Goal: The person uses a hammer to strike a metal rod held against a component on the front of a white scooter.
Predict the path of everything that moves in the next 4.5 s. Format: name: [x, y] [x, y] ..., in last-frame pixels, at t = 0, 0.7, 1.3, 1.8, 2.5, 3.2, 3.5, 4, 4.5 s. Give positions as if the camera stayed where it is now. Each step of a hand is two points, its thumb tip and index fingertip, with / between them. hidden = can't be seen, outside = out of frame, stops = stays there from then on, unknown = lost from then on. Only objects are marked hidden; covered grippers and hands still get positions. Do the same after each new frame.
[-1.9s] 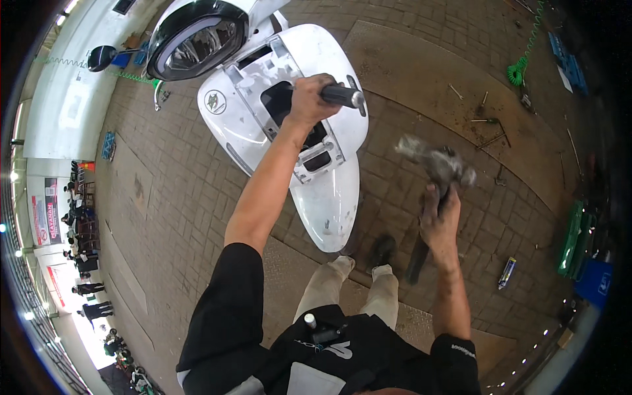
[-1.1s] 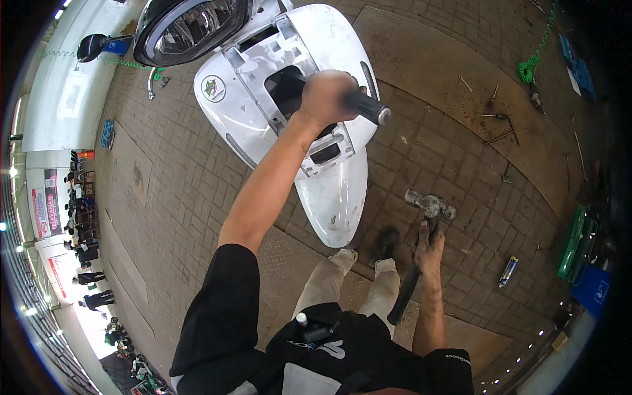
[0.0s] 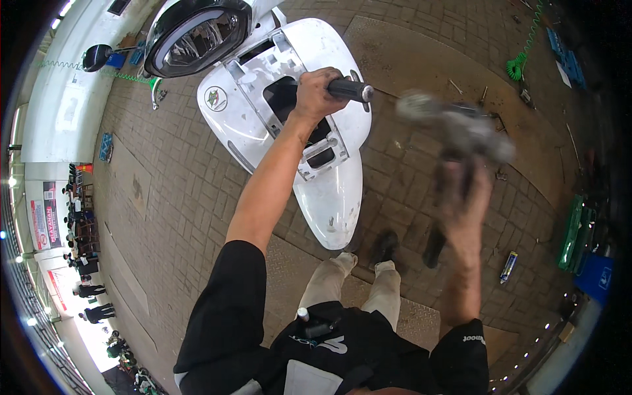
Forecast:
ball-peen hammer with dark handle: [452, 158] [454, 204] [438, 245] [445, 207] [510, 224] [433, 236] [433, 235] [434, 223] [446, 150]
long metal rod with black handle: [336, 88] [345, 103] [342, 101] [338, 87] [344, 85] [341, 112] [341, 102] [337, 91] [338, 86]
left hand: [350, 84]/[342, 83] [356, 99]/[349, 98] [355, 96]/[345, 97] [353, 81]/[343, 83] [359, 81]/[351, 80] [358, 107]/[348, 108] [356, 95]/[346, 97] [354, 87]/[343, 88] [351, 78]/[343, 80]
right hand: [456, 168]/[462, 160] [443, 193]/[442, 195] [433, 233]/[433, 234] [442, 200]/[439, 194] [516, 201]/[515, 189] [429, 222]/[431, 221] [428, 222]/[429, 221] [432, 215]/[431, 216] [443, 154]/[447, 143]

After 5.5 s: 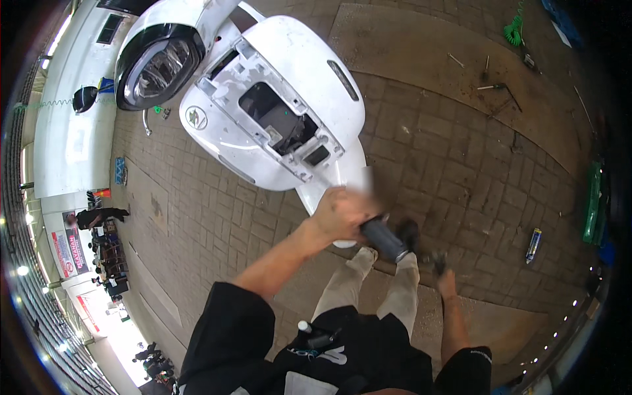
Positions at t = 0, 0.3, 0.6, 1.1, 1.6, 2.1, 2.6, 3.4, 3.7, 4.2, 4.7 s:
ball-peen hammer with dark handle: [441, 269] [438, 297] [441, 284] [402, 199] [397, 210] [415, 223] [430, 264] [382, 217] [376, 224] stops
long metal rod with black handle: [359, 219] [353, 215] [340, 249] [320, 232] [349, 236] [346, 249] [332, 123] [321, 125] [325, 122] [324, 113] [321, 102]
white scooter front fender and wheel: [339, 185] [339, 185] [339, 185] [339, 185] [319, 183] [319, 187] [319, 189] [326, 193] [330, 192] [339, 193] [340, 193]
left hand: [378, 229]/[375, 217] [372, 223]/[366, 210] [343, 259]/[347, 240] [326, 229]/[325, 223] [357, 238]/[351, 227] [357, 269]/[363, 254] [363, 130]/[349, 125] [344, 131]/[336, 117] [344, 125]/[336, 115] [350, 109]/[333, 101] [346, 95]/[328, 91]
right hand: [434, 267]/[438, 264] [433, 292]/[437, 291] [436, 283]/[441, 279] [393, 201]/[398, 194] [386, 214]/[392, 194] [404, 221]/[411, 219] [422, 257]/[424, 260] [367, 218]/[380, 211] [364, 223]/[376, 218] stops

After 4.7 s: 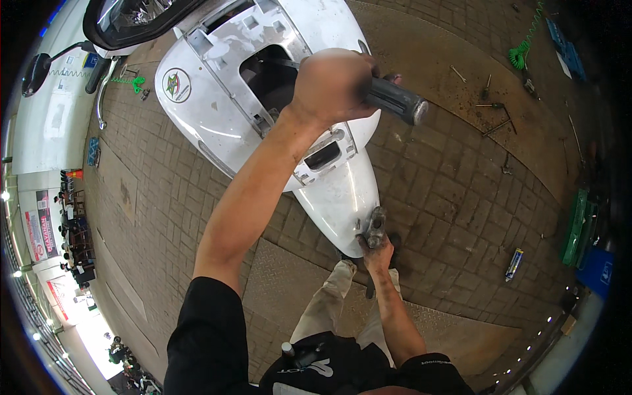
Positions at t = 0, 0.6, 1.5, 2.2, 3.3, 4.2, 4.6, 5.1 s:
ball-peen hammer with dark handle: [374, 237] [454, 218] [493, 120] [466, 237] [436, 297] [460, 162] [530, 169] [559, 241]
long metal rod with black handle: [357, 89] [353, 67] [349, 53] [350, 64] [343, 59] stops
left hand: [393, 86]/[370, 75] [379, 58]/[360, 60] [374, 39]/[358, 48] [378, 49]/[360, 55] [379, 77]/[363, 54] [369, 59]/[353, 52] [362, 61]/[353, 54] [365, 56]/[352, 55]
right hand: [359, 239]/[372, 230] [442, 222]/[451, 203] [500, 137]/[495, 114] [463, 227]/[469, 219] [436, 279]/[434, 280] [473, 161]/[464, 151] [516, 160]/[508, 155] [525, 183]/[537, 166]

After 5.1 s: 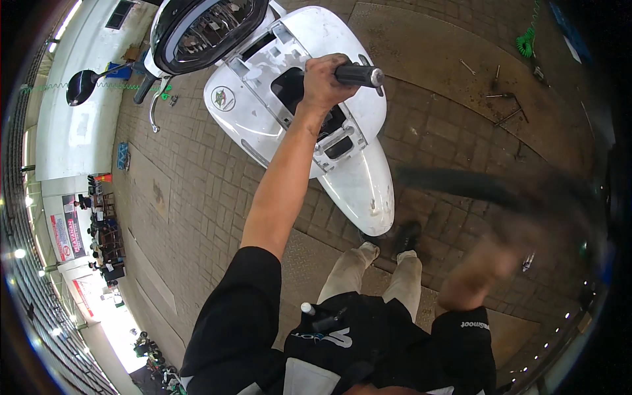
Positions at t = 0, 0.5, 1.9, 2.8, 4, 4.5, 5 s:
ball-peen hammer with dark handle: [518, 197] [466, 171] [456, 151] [452, 202] [434, 136] [447, 253] [454, 233]
long metal rod with black handle: [342, 74] [344, 81] [331, 75] [343, 74] [334, 71] [343, 91] [345, 75]
left hand: [358, 72]/[349, 72] [357, 77]/[348, 77] [349, 77]/[342, 73] [358, 75]/[349, 71] [350, 73]/[344, 67] [360, 86]/[353, 84] [359, 74]/[350, 70]
right hand: [476, 151]/[488, 137] [455, 161]/[453, 165] [444, 140]/[446, 145] [452, 184]/[447, 192] [429, 139]/[430, 137] [443, 230]/[446, 231] [451, 214]/[451, 218]

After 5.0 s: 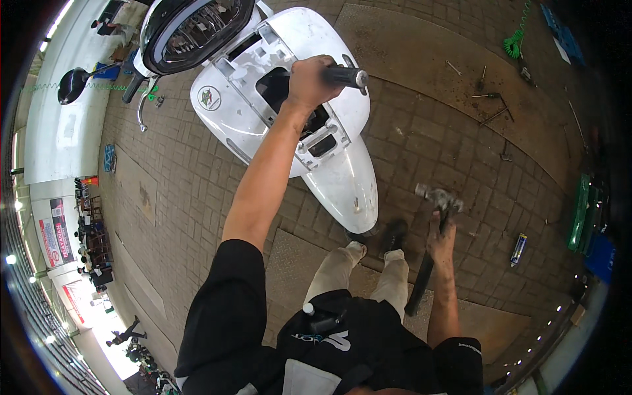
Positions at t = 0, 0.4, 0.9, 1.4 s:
ball-peen hammer with dark handle: [437, 229] [420, 134] [487, 180] [439, 248]
long metal rod with black handle: [328, 75] [330, 71] [321, 74] [356, 169]
left hand: [342, 74]/[333, 71] [344, 72]/[337, 68] [343, 71]/[334, 68] [378, 181]/[378, 174]
right hand: [434, 211]/[434, 215] [415, 125]/[410, 124] [540, 191]/[550, 179] [435, 228]/[439, 222]

